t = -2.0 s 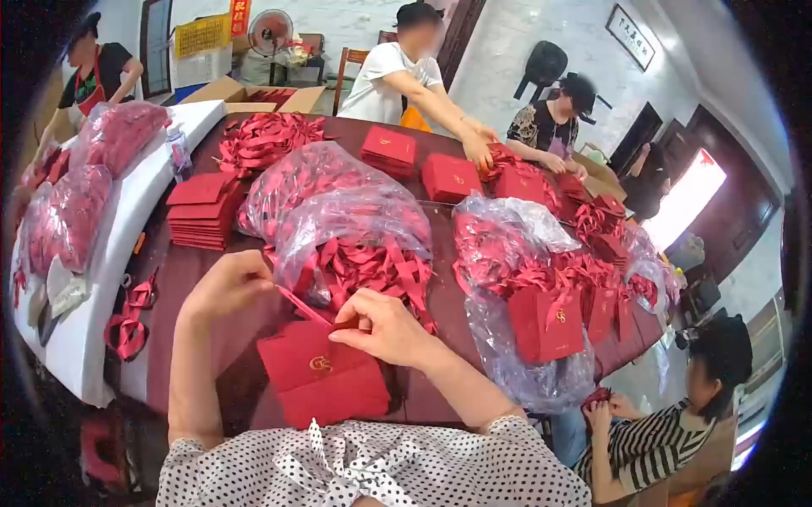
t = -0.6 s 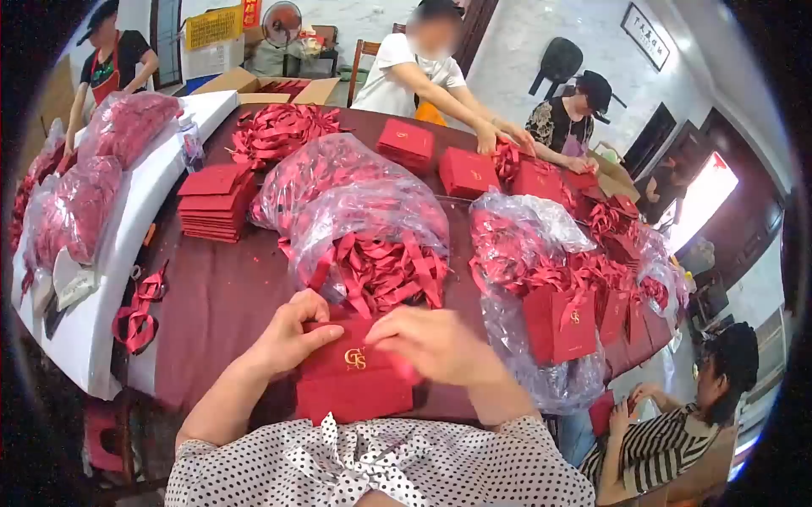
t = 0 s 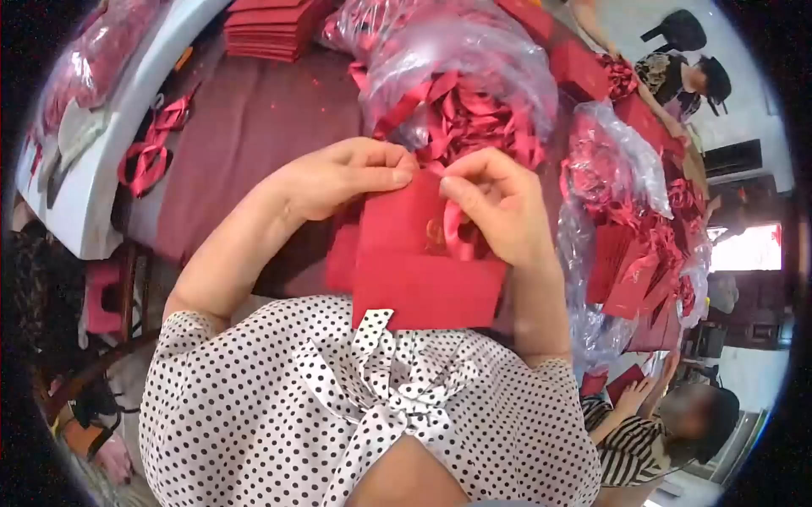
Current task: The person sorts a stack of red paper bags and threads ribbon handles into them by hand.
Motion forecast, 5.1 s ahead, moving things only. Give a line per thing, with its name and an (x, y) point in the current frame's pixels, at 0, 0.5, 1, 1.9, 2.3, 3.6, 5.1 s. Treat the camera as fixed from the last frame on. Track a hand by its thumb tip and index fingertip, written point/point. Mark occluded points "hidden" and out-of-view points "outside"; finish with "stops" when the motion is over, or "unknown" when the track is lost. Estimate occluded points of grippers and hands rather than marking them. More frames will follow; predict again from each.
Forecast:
red paper bag with gold logo: (425, 253) (413, 253) (412, 245) (413, 248) (398, 281) (529, 254) (415, 249)
red satin ribbon handle: (453, 231) (436, 241) hidden hidden hidden (437, 129) hidden
left hand: (401, 194)/(393, 197) (399, 192)/(396, 192) (401, 201)/(393, 187) (402, 194)/(396, 188) (400, 178)/(396, 194) (328, 126)/(363, 136) (408, 177)/(400, 185)
right hand: (435, 199)/(434, 195) (424, 204)/(428, 200) (418, 203)/(428, 201) (418, 200)/(428, 194) (409, 211)/(426, 190) (490, 235)/(518, 225) (514, 252)/(512, 243)

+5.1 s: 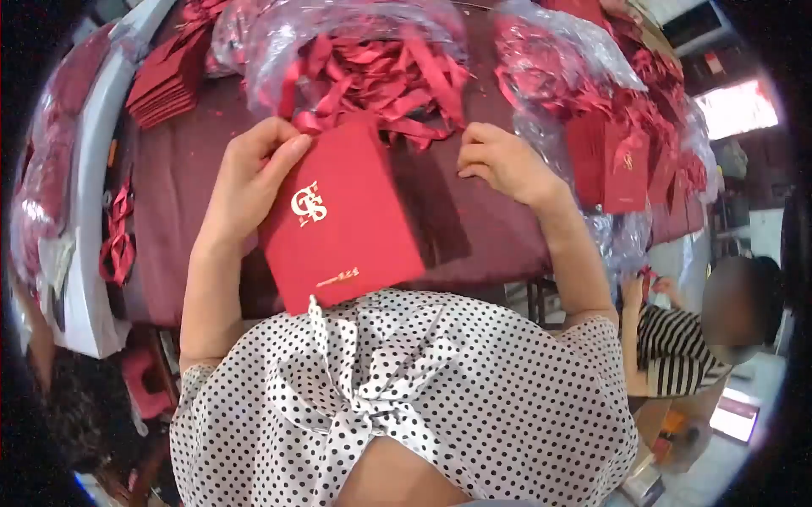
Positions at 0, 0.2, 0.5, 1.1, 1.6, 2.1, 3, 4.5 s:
red paper bag with gold logo: (340, 215) (342, 209) (324, 224) (304, 236) (309, 243) (293, 269) (316, 248) (338, 246)
red satin ribbon handle: (447, 101) (457, 93) hidden hidden hidden hidden hidden (478, 165)
left hand: (297, 149)/(296, 160) (291, 141)/(285, 149) (302, 154)/(296, 156) (294, 179)/(288, 179) (297, 184)/(298, 181) (270, 180)/(283, 182) (230, 129)/(248, 138) (267, 135)/(273, 151)
right hand: (468, 171)/(461, 162) (458, 164)/(458, 155) (358, 138)/(358, 126) (322, 175)/(317, 166) (320, 176)/(317, 167) (311, 191)/(309, 168) (328, 170)/(320, 147) (659, 211)/(640, 212)

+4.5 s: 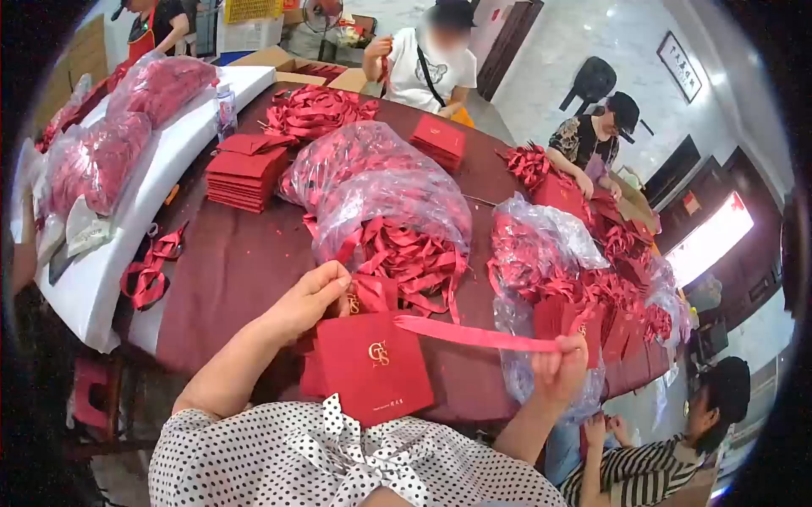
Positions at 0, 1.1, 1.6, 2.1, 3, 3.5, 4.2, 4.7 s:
red paper bag with gold logo: (376, 365) (372, 352) (372, 365) (375, 358) (376, 366) (375, 380) (385, 388) (386, 376)
red satin ribbon handle: (469, 336) (367, 288) (359, 296) hidden hidden hidden (356, 357) (360, 349)
left hand: (344, 278)/(343, 290) (351, 316)/(366, 290) (352, 329)/(360, 328) (357, 319)/(356, 321) (366, 325)/(360, 328) (366, 341)/(359, 335) (355, 369)/(360, 360) (347, 334)/(338, 327)
right hand: (583, 362)/(572, 365) (379, 312)/(375, 300) (376, 311)/(375, 300) (382, 325)/(379, 308) (382, 337)/(386, 333) (374, 336)/(383, 313) (362, 378)/(368, 362) (377, 385)/(387, 373)

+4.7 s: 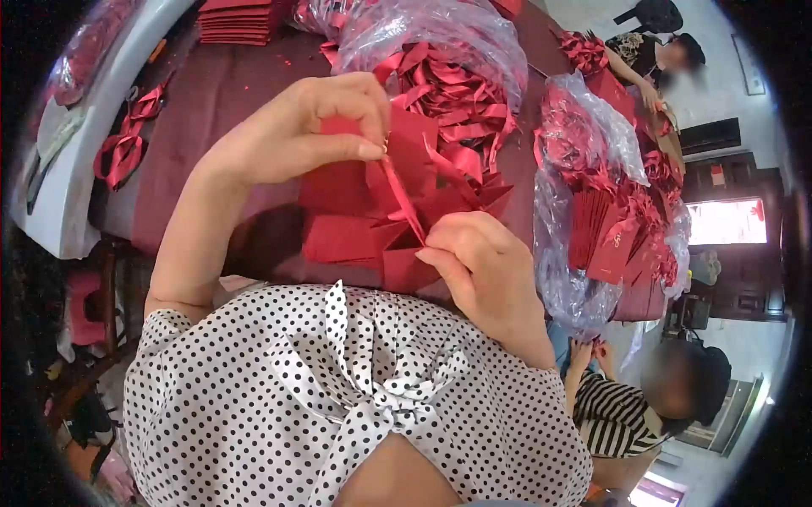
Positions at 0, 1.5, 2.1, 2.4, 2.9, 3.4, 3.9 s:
red paper bag with gold logo: (425, 241) (416, 245) (439, 190) (282, 40) (216, 95) (208, 98) (208, 98)
red paper bag with gold logo: (362, 171) (362, 171) (362, 171) (362, 171) (362, 171) (378, 151) (382, 194)
red satin ribbon handle: (401, 196) (415, 229) (481, 149) (333, 77) (226, 50) (219, 59) (219, 59)
left hand: (378, 174)/(365, 164) (419, 209)/(425, 175) (359, 105)/(361, 93) (317, 120)/(296, 91) (202, 80)/(199, 65) (264, 81)/(263, 59) (392, 164)/(390, 133)
right hand: (412, 254)/(428, 238) (410, 271)/(425, 257) (442, 230)/(469, 223) (396, 142)/(433, 75) (438, 201)/(443, 187) (409, 214)/(430, 148) (512, 190)/(511, 178)

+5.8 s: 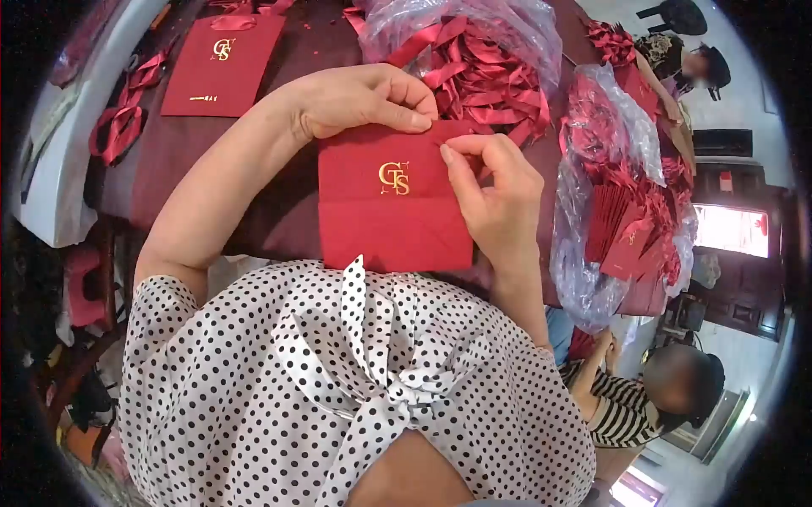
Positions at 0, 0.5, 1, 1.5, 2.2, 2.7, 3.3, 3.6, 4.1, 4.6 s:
red paper bag with gold logo: (395, 198) (394, 205) (396, 203) (391, 200) (380, 221) (394, 198) (397, 188) (391, 209) (418, 188) (424, 182)
red satin ribbon handle: hidden hidden hidden hidden hidden hidden hidden hidden (416, 89) (543, 201)
left hand: (430, 132)/(423, 134) (432, 135)/(417, 134) (427, 134)/(421, 133) (430, 127)/(417, 131) (424, 136)/(413, 129) (417, 120)/(414, 110) (424, 99)/(414, 99) (412, 133)/(421, 134) (356, 32)/(358, 15) (403, 136)/(392, 116)
right hand: (449, 154)/(458, 150) (446, 155)/(454, 152) (470, 147)/(481, 143) (449, 149)/(457, 139) (441, 154)/(450, 150) (435, 133)/(443, 130) (433, 124)/(447, 109) (434, 144)/(450, 123) (446, 147)/(472, 130) (551, 237)/(572, 218)

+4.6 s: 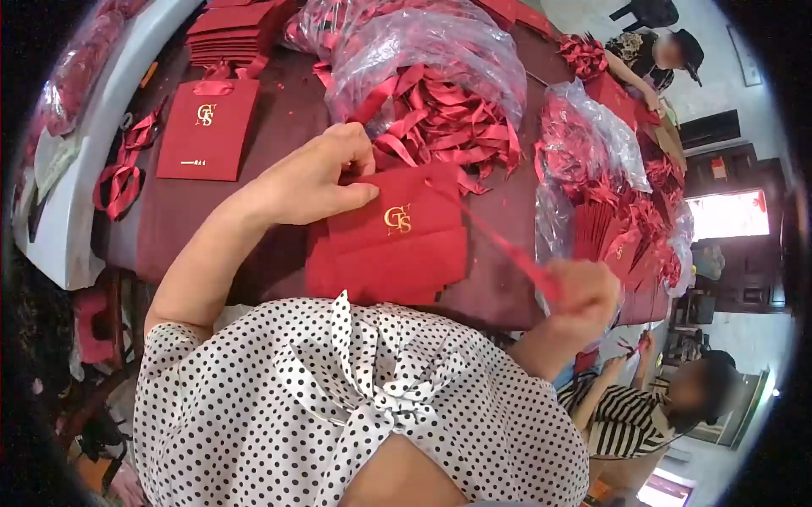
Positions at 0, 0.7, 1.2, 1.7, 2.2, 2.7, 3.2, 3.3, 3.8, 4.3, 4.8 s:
red paper bag with gold logo: (396, 233) (394, 253) (395, 251) (389, 253) (381, 253) (368, 271) (387, 266) (391, 276) (389, 237) (382, 283) (396, 287)
red satin ribbon handle: (501, 243) (426, 207) hidden hidden hidden hidden hidden hidden hidden hidden (398, 248)
left hand: (370, 195)/(360, 177) (394, 193)/(379, 202) (399, 178)/(399, 194) (366, 214)/(365, 205) (377, 179)/(370, 186) (387, 193)/(364, 189) (389, 201)/(376, 193) (390, 214)/(378, 209) (359, 242)/(349, 234) (381, 256)/(379, 238) (400, 184)/(386, 192)
right hand: (517, 274)/(536, 253) (419, 185)/(415, 184) (416, 207)/(417, 198) (424, 201)/(430, 190) (404, 216)/(409, 210) (404, 211)/(403, 210) (399, 204)/(412, 181) (395, 212)/(407, 199) (378, 254)/(390, 235) (393, 272)/(408, 256) (386, 299)/(407, 274)

